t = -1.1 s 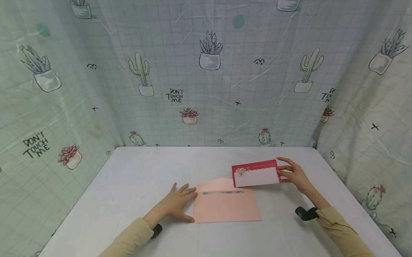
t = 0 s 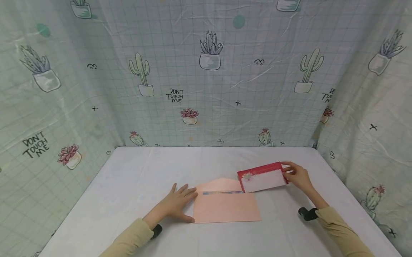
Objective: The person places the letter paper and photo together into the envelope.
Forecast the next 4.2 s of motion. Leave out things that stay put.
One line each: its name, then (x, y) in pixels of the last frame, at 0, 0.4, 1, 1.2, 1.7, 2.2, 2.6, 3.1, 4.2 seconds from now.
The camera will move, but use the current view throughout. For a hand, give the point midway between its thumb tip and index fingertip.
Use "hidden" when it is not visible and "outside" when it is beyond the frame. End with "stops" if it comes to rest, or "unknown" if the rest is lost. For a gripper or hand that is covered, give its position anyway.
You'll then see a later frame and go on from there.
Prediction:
red and white letter card: (263, 177) (259, 178) (254, 178) (252, 179) (247, 178) (242, 180) (238, 181) (236, 182) (231, 184)
right hand: (282, 168) (277, 169) (271, 168) (269, 168) (263, 168) (258, 170) (255, 171) (251, 172) (245, 172)

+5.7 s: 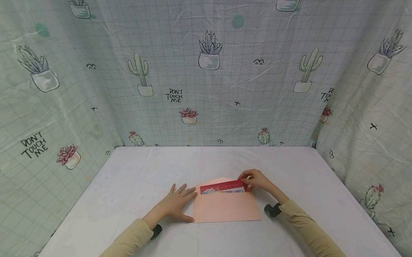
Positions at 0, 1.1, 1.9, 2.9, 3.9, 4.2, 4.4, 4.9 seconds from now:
right hand: (238, 181) (242, 188) (241, 191) (233, 189) (230, 187) (230, 186) (232, 183) unknown

